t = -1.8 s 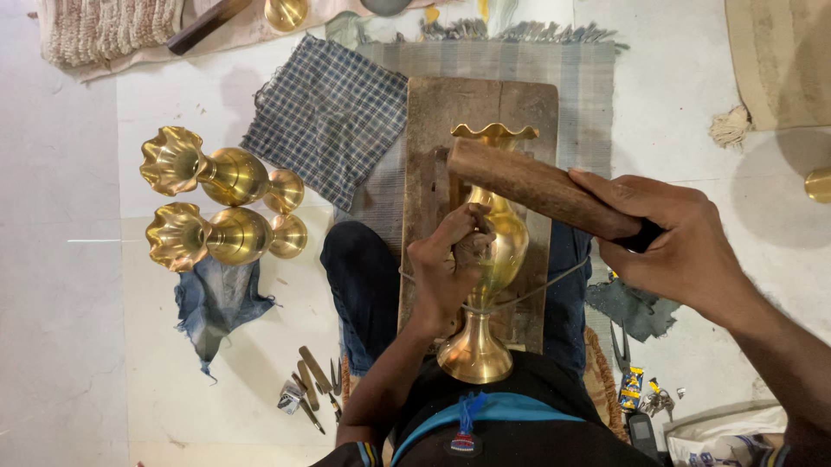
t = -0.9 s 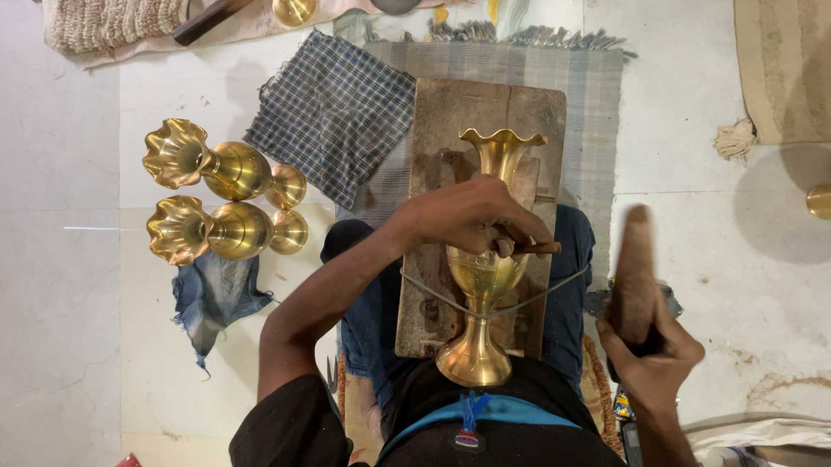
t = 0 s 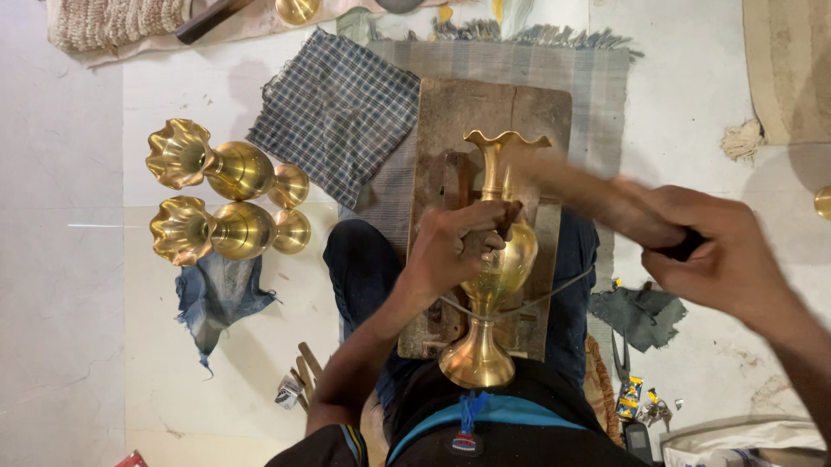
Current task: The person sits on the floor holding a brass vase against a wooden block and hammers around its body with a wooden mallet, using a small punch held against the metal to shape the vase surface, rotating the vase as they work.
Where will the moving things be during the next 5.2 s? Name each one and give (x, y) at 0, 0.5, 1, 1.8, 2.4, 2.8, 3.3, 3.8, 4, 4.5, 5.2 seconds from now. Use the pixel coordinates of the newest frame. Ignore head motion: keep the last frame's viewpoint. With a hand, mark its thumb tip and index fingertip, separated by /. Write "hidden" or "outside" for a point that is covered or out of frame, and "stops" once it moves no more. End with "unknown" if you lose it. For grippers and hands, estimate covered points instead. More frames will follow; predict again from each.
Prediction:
wooden stick mallet: (608, 208) (559, 185) (555, 173) (557, 151) (627, 182) (583, 147) (521, 127) (562, 128) (562, 120) (548, 104) (541, 367)
small metal punch: (506, 221) (485, 232) (470, 215) (495, 212) (518, 220) (491, 204) (478, 216) (472, 205) (480, 201) (474, 203) (441, 288)
left hand: (477, 253)/(511, 203) (474, 248)/(478, 216) (470, 235)/(468, 198) (485, 250)/(495, 193) (500, 239)/(533, 203) (480, 237)/(499, 195) (472, 230)/(482, 213) (475, 224)/(482, 199) (466, 234)/(486, 191) (478, 223)/(481, 195) (440, 300)/(432, 272)
right hand: (649, 262)/(617, 182) (624, 232)/(566, 152) (623, 215)/(571, 153) (639, 188)/(575, 137) (645, 243)/(642, 169) (647, 195)/(609, 132) (587, 164)/(535, 114) (608, 148)/(539, 107) (609, 142)/(546, 92) (589, 132)/(522, 77) (534, 376)/(533, 348)

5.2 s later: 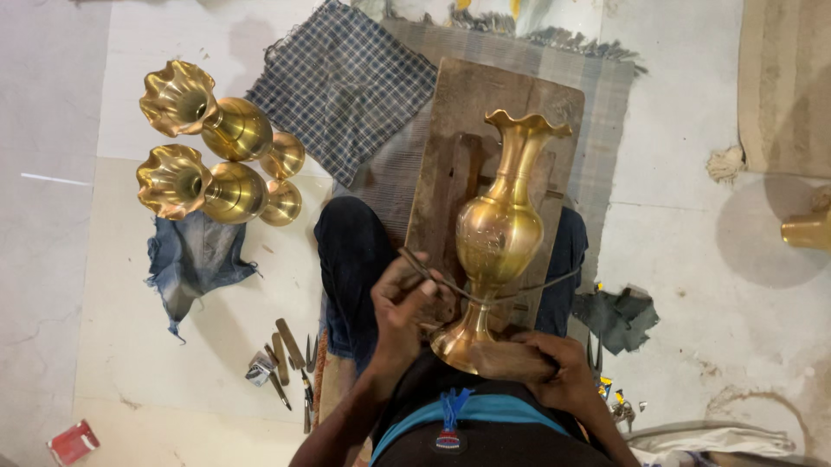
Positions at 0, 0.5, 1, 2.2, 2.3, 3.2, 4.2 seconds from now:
wooden stick mallet: (522, 362) (485, 377) (506, 363) (648, 272) (629, 261) (628, 271) (614, 359)
small metal punch: (434, 275) (434, 274) (464, 219) (540, 229) (535, 223) (541, 227) (540, 275)
left hand: (431, 286)/(426, 258) (454, 297)/(448, 271) (472, 227)/(481, 210) (514, 232)/(556, 227) (502, 229)/(542, 220) (516, 235)/(553, 223) (527, 253)/(543, 271)
right hand: (514, 370)/(516, 343) (496, 376)/(490, 353) (519, 378)/(517, 343) (618, 325)/(641, 270) (625, 305)/(647, 253) (615, 312)/(647, 262) (572, 341)/(599, 342)

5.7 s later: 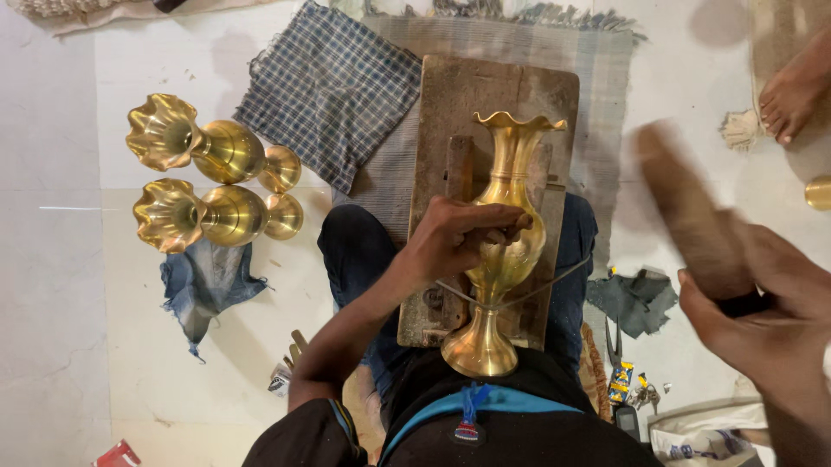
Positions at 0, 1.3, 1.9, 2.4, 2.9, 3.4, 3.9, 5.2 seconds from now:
wooden stick mallet: (701, 231) (619, 229) (632, 274) (633, 335) (631, 283) (607, 218) (568, 187) (622, 274)
small metal punch: (513, 227) (516, 216) (540, 235) (547, 266) (529, 248) (491, 236) (500, 226) (530, 240)
left hand: (476, 244)/(518, 207) (490, 241)/(520, 197) (508, 234)/(555, 229) (519, 250)/(557, 260) (513, 256)/(545, 238) (484, 250)/(501, 213) (491, 239)/(504, 206) (502, 243)/(550, 233)
right hand: (682, 290)/(695, 239) (611, 283)/(633, 221) (622, 312)/(645, 274) (600, 327)/(622, 323) (635, 325)/(656, 280) (655, 270)/(631, 198) (629, 238)/(588, 171) (637, 321)/(649, 272)

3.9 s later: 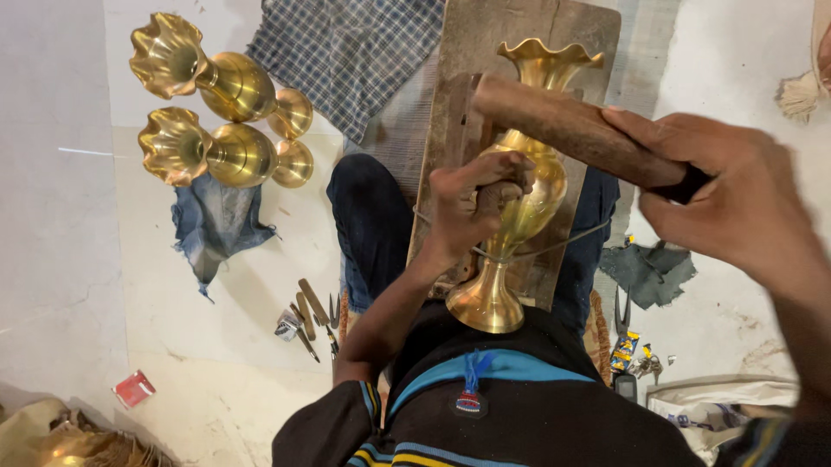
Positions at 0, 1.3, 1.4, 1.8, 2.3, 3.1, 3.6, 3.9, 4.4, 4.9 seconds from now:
wooden stick mallet: (595, 139) (642, 237) (669, 249) (622, 285) (640, 251) (611, 157) (587, 148) (616, 140) (626, 142) (632, 203)
small metal punch: (517, 178) (548, 196) (557, 200) (551, 226) (541, 202) (506, 189) (512, 185) (516, 179) (527, 180) (535, 190)
left hand: (506, 192)/(523, 155) (517, 198)/(570, 188) (527, 195)/(571, 199) (537, 220)/(569, 220) (529, 207)/(563, 197) (494, 220)/(504, 169) (501, 185)/(511, 172) (504, 181)/(518, 158) (507, 209)/(528, 163) (510, 220)/(539, 172)
right hand: (655, 197)/(620, 121) (652, 286)/(672, 235) (646, 293)/(662, 276) (611, 311)/(647, 285) (651, 296)/(670, 256) (669, 218)/(621, 126) (668, 204)/(603, 124) (647, 207)/(635, 113) (661, 219)/(643, 127) (660, 266)/(666, 177)

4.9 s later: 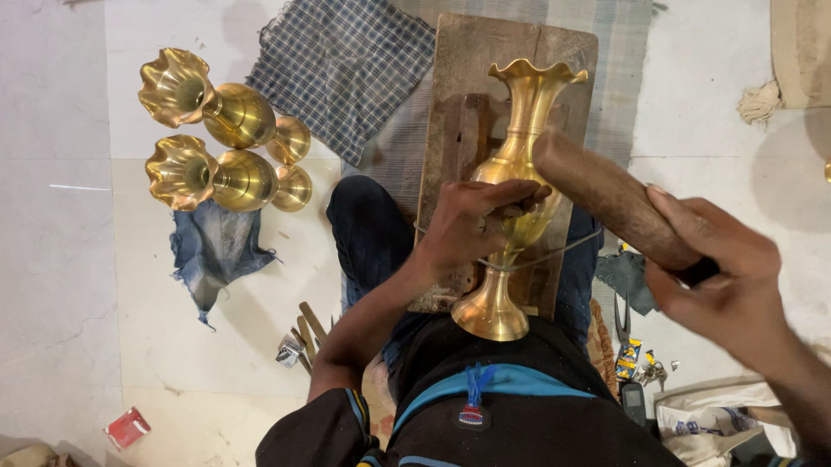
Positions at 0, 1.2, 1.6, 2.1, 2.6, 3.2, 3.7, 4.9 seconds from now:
wooden stick mallet: (623, 208) (656, 276) (645, 215) (605, 186) (586, 195) (627, 251) (632, 339) (607, 213)
small metal punch: (530, 201) (531, 220) (490, 216) (483, 211) (495, 215) (519, 222) (532, 257) (474, 227)
left hand: (507, 231)/(533, 184) (521, 243)/(541, 208) (481, 213)/(495, 194) (469, 212)/(484, 197) (477, 228)/(494, 202) (493, 248)/(526, 208) (518, 252)/(540, 248) (471, 221)/(480, 209)
right hand: (655, 267)/(653, 181) (624, 309)/(658, 273) (655, 253)/(621, 190) (622, 220)/(581, 145) (636, 239)/(603, 168) (651, 304)/(658, 246) (598, 333)/(619, 311) (618, 237)/(565, 173)

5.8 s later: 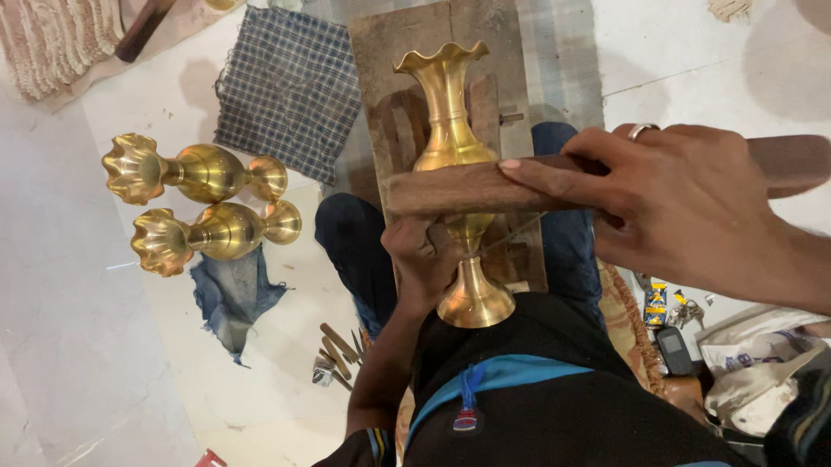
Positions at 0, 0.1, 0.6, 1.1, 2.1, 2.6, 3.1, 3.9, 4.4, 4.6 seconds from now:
wooden stick mallet: (597, 179) (586, 185) (593, 233) (580, 212) (604, 183) (586, 206) (516, 310) (524, 327) (572, 236) (550, 212)
small metal punch: (451, 215) (452, 215) (456, 215) (452, 211) hidden hidden (388, 214) (426, 232) (459, 209) (464, 202)
left hand: (441, 225)/(446, 208) (448, 235)/(452, 209) (480, 234)/(481, 189) (456, 230)/(450, 195) (460, 232)/(439, 220) (471, 231)/(463, 208) (400, 219)/(383, 203) (448, 245)/(438, 226) (454, 210)/(456, 191) (464, 215)/(458, 189)
right hand: (603, 208)/(521, 163) (603, 212)/(532, 155) (609, 250)/(610, 210) (599, 256)/(603, 196) (551, 229)/(456, 203) (590, 235)/(541, 193) (537, 323)/(527, 289) (539, 339)/(503, 306) (579, 277)/(590, 222) (570, 255)/(571, 196)

